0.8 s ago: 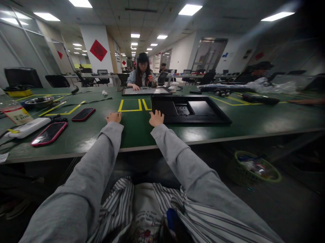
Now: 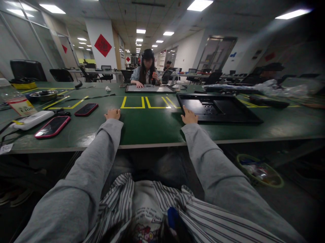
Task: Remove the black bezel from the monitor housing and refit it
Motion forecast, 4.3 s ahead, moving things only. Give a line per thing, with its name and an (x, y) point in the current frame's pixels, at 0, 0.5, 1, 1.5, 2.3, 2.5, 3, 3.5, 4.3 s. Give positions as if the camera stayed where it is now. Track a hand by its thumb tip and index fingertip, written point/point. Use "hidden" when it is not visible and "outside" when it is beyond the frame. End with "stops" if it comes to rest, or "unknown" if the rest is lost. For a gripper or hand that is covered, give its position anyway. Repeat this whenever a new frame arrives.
black monitor housing: (214, 109) (207, 109) (160, 109) (155, 110) (155, 108) (155, 108) (155, 108) (155, 108) (149, 108)
black rectangular bezel frame: (215, 108) (208, 108) (160, 108) (155, 108) (161, 88) (159, 93) (155, 108) (154, 108) (149, 107)
left hand: (119, 110)/(119, 113) (124, 110)/(124, 111) (124, 107)/(124, 108) (123, 112)/(121, 108) (119, 100)/(113, 93) (120, 101)/(116, 95) (124, 110)/(121, 107) (122, 111)/(121, 108) (116, 111)/(114, 109)
right hand: (182, 115)/(184, 106) (175, 117)/(176, 108) (125, 116)/(125, 111) (186, 113)/(191, 110) unknown

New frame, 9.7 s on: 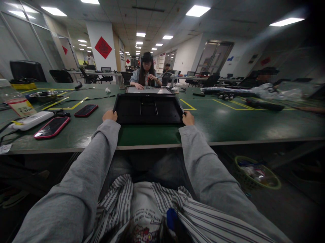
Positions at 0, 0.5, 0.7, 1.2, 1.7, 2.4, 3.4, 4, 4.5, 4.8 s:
black monitor housing: (148, 110) (148, 110) (148, 110) (147, 110) (148, 109) (149, 109) (176, 112) (198, 115) (225, 116) (225, 116)
black rectangular bezel frame: (148, 109) (148, 109) (148, 109) (148, 109) (148, 109) (148, 109) (176, 112) (198, 115) (226, 115) (229, 113)
left hand: (116, 112)/(114, 114) (115, 113)/(113, 114) (115, 113)/(113, 115) (115, 111)/(112, 111) (145, 112)/(143, 108) (145, 114)/(144, 111) (140, 110)/(140, 112) (128, 109)/(130, 112) (130, 110)/(131, 114) (130, 111)/(132, 114)
right hand: (184, 115)/(184, 111) (183, 115)/(184, 112) (183, 116)/(184, 112) (184, 115)/(185, 112) (151, 112)/(152, 107) (149, 113)/(151, 110) (148, 110)/(149, 108) (158, 116)/(162, 109) (186, 115)/(189, 115) (187, 114)/(189, 116)

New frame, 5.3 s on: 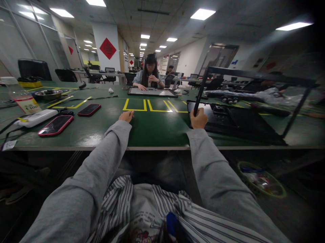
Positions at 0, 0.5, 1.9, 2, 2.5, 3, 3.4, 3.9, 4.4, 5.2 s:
black rectangular bezel frame: (246, 103) (171, 83) (152, 113) (152, 114) (151, 114) (151, 113) (150, 111) (149, 111) (148, 110) (147, 109)
left hand: (134, 112)/(135, 115) (128, 102)/(131, 107) (114, 102)/(115, 103) (118, 104)/(117, 104) (131, 114)/(130, 111) (135, 117)/(128, 112) (148, 118)/(145, 114) (150, 129)/(148, 127) (144, 122)/(140, 118) (141, 121)/(139, 118)
right hand: (193, 110)/(195, 112) (156, 120)/(159, 121) (144, 128)/(149, 130) (145, 128)/(149, 131) (150, 122)/(152, 128) (159, 115)/(160, 119) (161, 115)/(159, 118) (161, 118)/(159, 117) (159, 116)/(157, 117) (157, 117)/(155, 119)

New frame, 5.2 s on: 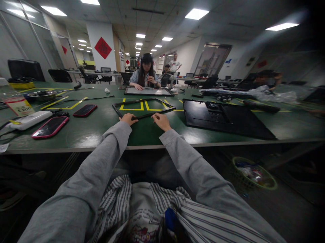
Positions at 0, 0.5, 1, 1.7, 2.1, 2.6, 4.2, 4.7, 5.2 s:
black rectangular bezel frame: (143, 109) (143, 108) (145, 108) (149, 109) (149, 109) (148, 109) (150, 109) (149, 107) (146, 103)
left hand: (138, 120)/(136, 118) (136, 119)/(132, 117) (134, 115)/(128, 117) (134, 118)/(128, 117) (133, 119)/(128, 118) (133, 119)/(128, 117) (134, 119)/(129, 117) (133, 117)/(128, 116) (127, 114)/(122, 114)
right hand: (154, 116)/(152, 118) (154, 118)/(152, 118) (160, 118)/(157, 116) (158, 118)/(156, 117) (155, 119)/(152, 122) (155, 119)/(152, 122) (95, 185)/(82, 187) (127, 136)/(127, 135) (188, 118)/(192, 115)

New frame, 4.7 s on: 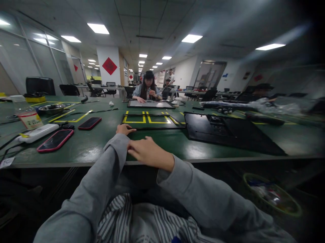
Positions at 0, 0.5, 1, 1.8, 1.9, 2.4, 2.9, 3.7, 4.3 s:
black monitor housing: (226, 131) (229, 130) (208, 129) (155, 125) stops
black rectangular bezel frame: (151, 121) (148, 117) (150, 108) (153, 112) (153, 113) (154, 118) (156, 123) stops
left hand: (136, 130)/(131, 129) (130, 127)/(125, 127) (129, 121)/(125, 122) (132, 125)/(128, 124) (133, 126)/(130, 125) (136, 130)/(132, 128) (132, 125)/(131, 126) (125, 126)/(125, 123) (123, 129)/(122, 125)
right hand: (130, 151)/(130, 150) (190, 132)/(194, 129) (167, 131)/(167, 128) (193, 117)/(187, 118) (194, 115)/(188, 119) (190, 126)/(191, 126) (191, 130)/(192, 129) stops

